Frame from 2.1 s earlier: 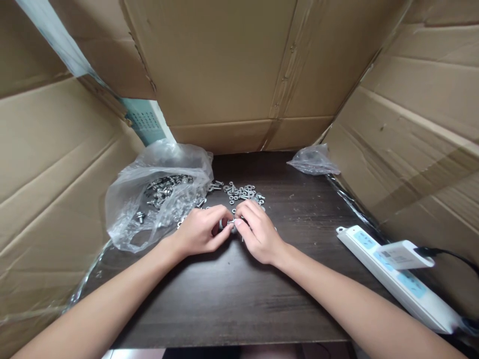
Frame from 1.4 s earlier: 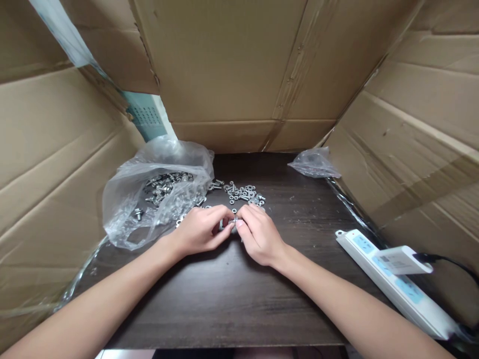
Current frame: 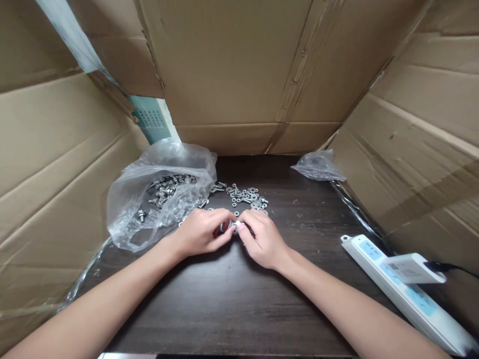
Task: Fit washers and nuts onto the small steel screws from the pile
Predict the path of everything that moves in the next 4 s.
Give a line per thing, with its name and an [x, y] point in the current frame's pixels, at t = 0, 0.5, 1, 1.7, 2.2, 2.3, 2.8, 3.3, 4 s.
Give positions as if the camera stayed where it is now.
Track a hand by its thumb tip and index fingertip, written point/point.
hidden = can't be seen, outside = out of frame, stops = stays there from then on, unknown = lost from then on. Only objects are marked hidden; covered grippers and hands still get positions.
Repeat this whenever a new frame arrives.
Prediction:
right hand: [240, 224]/[244, 235] [239, 226]/[240, 232] [239, 223]/[242, 234] [239, 224]/[238, 227] stops

